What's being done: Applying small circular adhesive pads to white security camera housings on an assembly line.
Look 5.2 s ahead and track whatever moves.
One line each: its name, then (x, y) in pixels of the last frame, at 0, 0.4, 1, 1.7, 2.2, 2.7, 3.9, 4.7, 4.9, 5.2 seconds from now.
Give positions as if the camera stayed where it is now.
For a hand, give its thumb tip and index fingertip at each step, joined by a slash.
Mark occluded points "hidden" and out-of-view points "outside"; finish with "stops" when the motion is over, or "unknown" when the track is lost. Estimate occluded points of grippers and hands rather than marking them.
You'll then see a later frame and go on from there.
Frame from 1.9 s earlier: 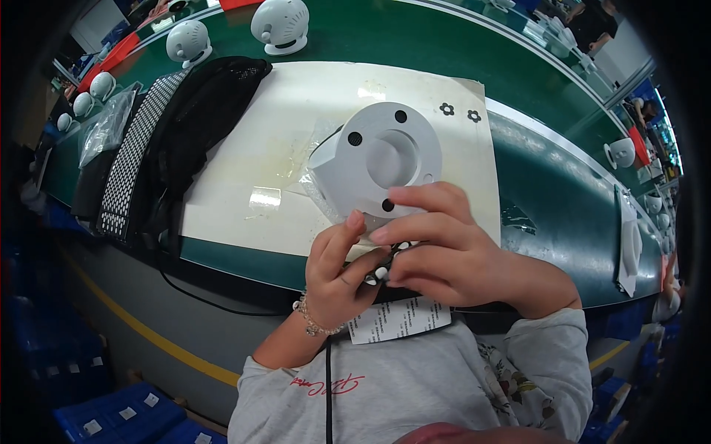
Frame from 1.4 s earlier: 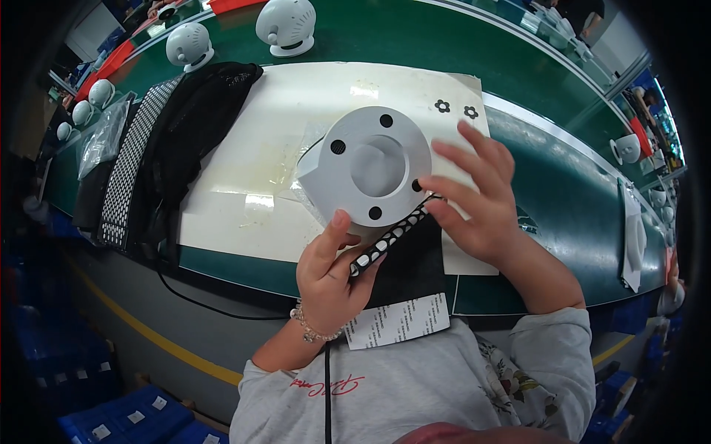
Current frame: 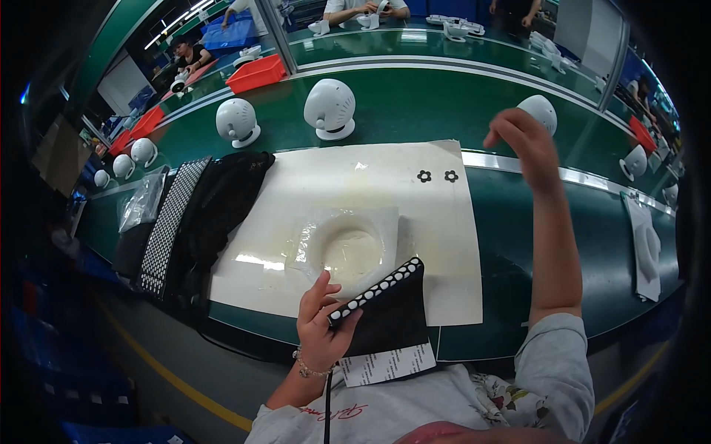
white round camera housing: (330, 108) (330, 108) (330, 108) (330, 108) (330, 108) (330, 108) (459, 107) (329, 134) stops
white round camera housing: (237, 121) (237, 121) (237, 121) (237, 121) (237, 121) (237, 121) (237, 121) (333, 221) (332, 239) (332, 239)
black adhesive pad sheet with white backing: (383, 319) (379, 314) (380, 318) (384, 315) (378, 315) (379, 317) (371, 312) (369, 310) (368, 312) (360, 316)
left hand: (359, 310)/(348, 302) (356, 307)/(342, 296) (352, 310)/(341, 298) (352, 306)/(343, 291) (345, 309)/(336, 297) (348, 310)/(336, 291) (343, 305)/(334, 296) (348, 301)/(340, 291) (345, 299)/(335, 293) (342, 304)/(331, 304)
right hand: (502, 122)/(493, 130) (633, 325)/(629, 321) (609, 371)/(610, 367) unknown

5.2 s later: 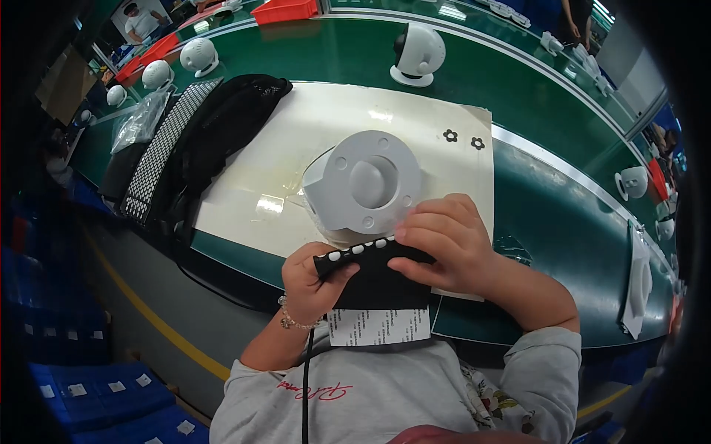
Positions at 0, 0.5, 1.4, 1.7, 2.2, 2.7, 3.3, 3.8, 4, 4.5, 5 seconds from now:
black adhesive pad sheet with white backing: (380, 283) (376, 274) (371, 270) (373, 270) (368, 274) (377, 280) (410, 300) (397, 292) (388, 281) stops
left hand: (357, 265)/(342, 262) (349, 262)/(338, 250) (337, 268)/(318, 265) (340, 266)/(324, 261) (347, 270)/(329, 266) (355, 281)/(336, 268) (362, 300)/(386, 297) (348, 295)/(367, 287) (356, 287)/(362, 273) (362, 272)/(364, 258) (365, 271)/(366, 256)
right hand: (399, 264)/(404, 239) (406, 255)/(401, 223) (432, 234)/(433, 212) (432, 235)/(441, 211) (414, 241)/(422, 209) (427, 234)/(456, 119) (403, 236)/(416, 158) (404, 182)/(429, 102) (403, 144)/(421, 68) (386, 162)/(396, 82) (372, 171)/(364, 113)

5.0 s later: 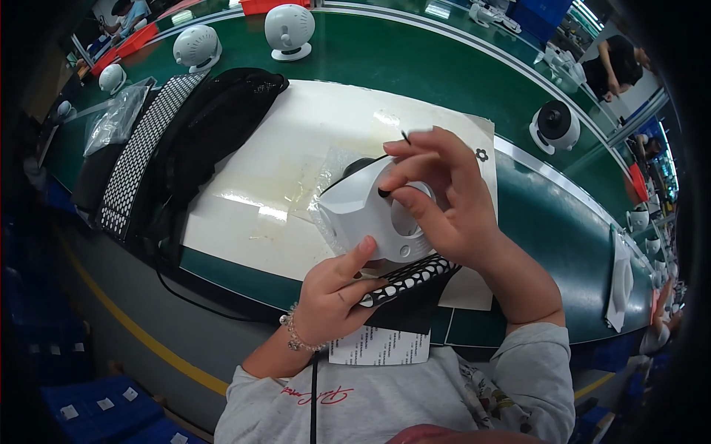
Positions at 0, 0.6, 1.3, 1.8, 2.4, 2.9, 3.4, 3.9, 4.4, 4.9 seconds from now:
white round camera housing: (555, 127) (555, 127) (555, 127) (555, 127) (555, 127) (555, 127) (624, 177) (340, 181) (318, 175) (318, 175)
white round camera housing: (378, 211) (381, 202) (389, 203) (389, 200) (514, 99) (566, 127) stops
black adhesive pad sheet with white backing: (400, 302) (399, 303) (400, 304) (399, 294) (380, 291) (344, 271) (336, 275) (363, 283) (331, 292) (323, 283)
left hand: (378, 293)/(382, 280) (381, 289)/(378, 274) (381, 286)/(372, 274) (377, 283)/(366, 272) (341, 284)/(337, 277) (295, 257)/(278, 219) (291, 256)/(279, 228) (326, 282)/(310, 271) (315, 271)/(301, 257) (314, 272)/(301, 260)
right hand: (402, 199)/(405, 137) (413, 255)/(411, 245) (428, 267)/(434, 259) (440, 238)/(445, 214) (499, 123)/(499, 110) (552, 153)/(560, 159) (582, 168)/(590, 168) (378, 158)/(371, 117) (342, 267)/(336, 249) (329, 285)/(323, 280)

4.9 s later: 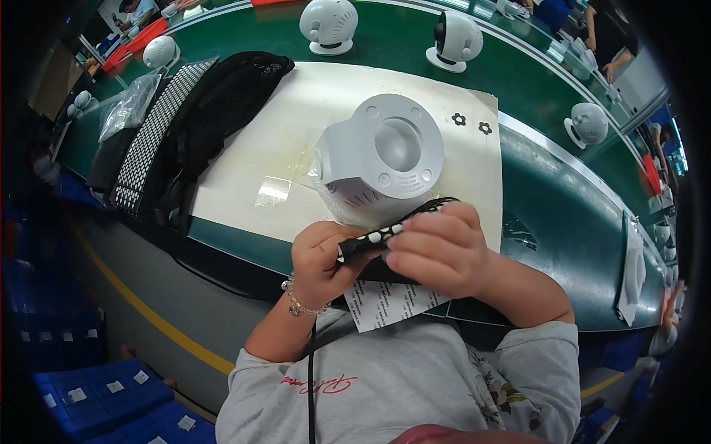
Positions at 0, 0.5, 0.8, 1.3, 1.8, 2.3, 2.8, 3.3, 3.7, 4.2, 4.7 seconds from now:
black adhesive pad sheet with white backing: (389, 262) (396, 239) (397, 251) (394, 250) (408, 236) (409, 236) (408, 232) (405, 234) (401, 233) (398, 229) (393, 227)
left hand: (374, 253)/(363, 239) (368, 258)/(366, 244) (376, 243)/(361, 234) (380, 248)/(365, 233) (379, 241)/(365, 231) (370, 245)/(365, 227) (378, 241)/(365, 230) (377, 240)/(363, 230) (379, 235)/(367, 225) (375, 226)/(365, 212) (378, 222)/(366, 208)
right hand: (400, 263)/(397, 257) (386, 288)/(378, 288) (426, 194)/(481, 117) (430, 240)/(431, 190) (436, 115)/(448, 49) (433, 118)/(452, 48) (431, 123)/(448, 50) (399, 118)/(407, 47) (402, 117)/(386, 64) (403, 171)/(404, 162) (402, 196)/(404, 167)

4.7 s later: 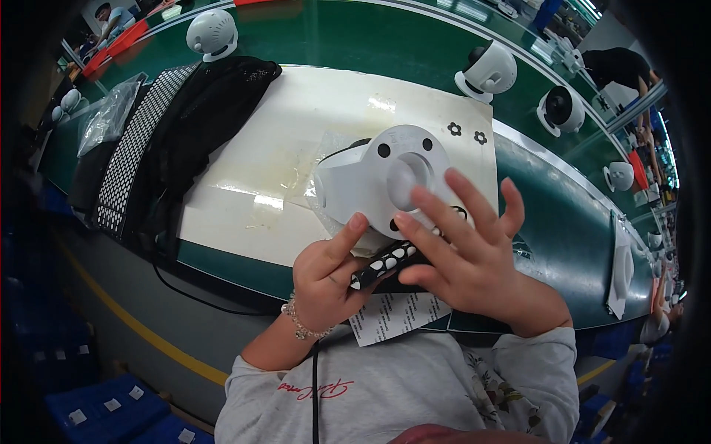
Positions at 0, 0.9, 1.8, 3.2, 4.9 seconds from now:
white round camera housing: (380, 184) (400, 179) (467, 46) (494, 81) (494, 81)
white round camera housing: (561, 110) (561, 110) (561, 110) (547, 103) (551, 171)
white round camera housing: (488, 71) (488, 71) (488, 71) (488, 71) (273, 149)
black adhesive pad sheet with white backing: (394, 277) (409, 262) (380, 261) (290, 215) (311, 236)
left hand: (378, 269)/(367, 257) (378, 262)/(369, 251) (345, 268)/(331, 260) (246, 196)/(248, 187) (280, 248)/(268, 242)
right hand: (408, 261)/(413, 225) (442, 214)/(443, 206) (434, 72)/(430, 63) (499, 103)/(515, 101) (322, 110)/(315, 110)

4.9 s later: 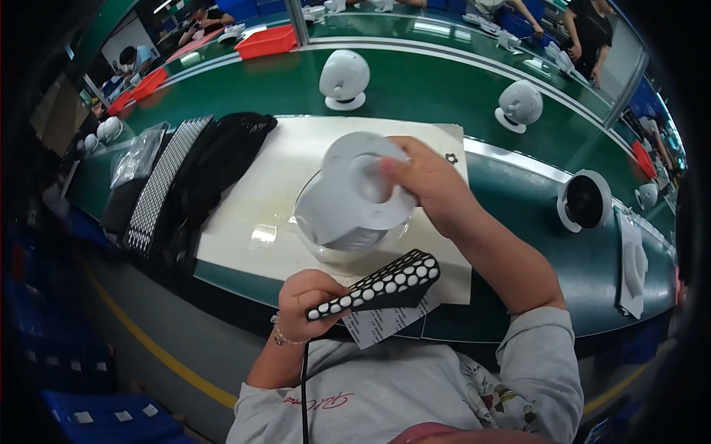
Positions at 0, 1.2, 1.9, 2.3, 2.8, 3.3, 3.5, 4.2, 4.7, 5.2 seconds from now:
white round camera housing: (353, 194) (331, 192) (331, 192) (331, 192) (349, 205) (349, 211) (354, 210) (349, 207) (350, 202) (353, 200)
black adhesive pad sheet with white backing: (383, 290) (365, 281) (366, 279) (364, 269) (363, 272) (364, 275) (365, 275) (361, 275) (360, 276) (363, 270)
left hand: (348, 305)/(336, 299) (340, 278)/(327, 278) (348, 284)/(333, 280) (342, 267)/(330, 258) (337, 277)/(332, 267) (346, 283)/(345, 270) (347, 283)/(347, 269) (346, 280)/(346, 264) (346, 274)/(345, 262) (348, 270)/(344, 259)
right hand: (401, 154)/(387, 156) (410, 247)/(416, 233) (411, 251)/(410, 232) (417, 249)/(434, 212) (368, 157)/(362, 93) (376, 182)/(336, 167) (364, 181)/(335, 140) (359, 208)/(329, 181) (367, 227)/(374, 223) (386, 249)/(385, 235)

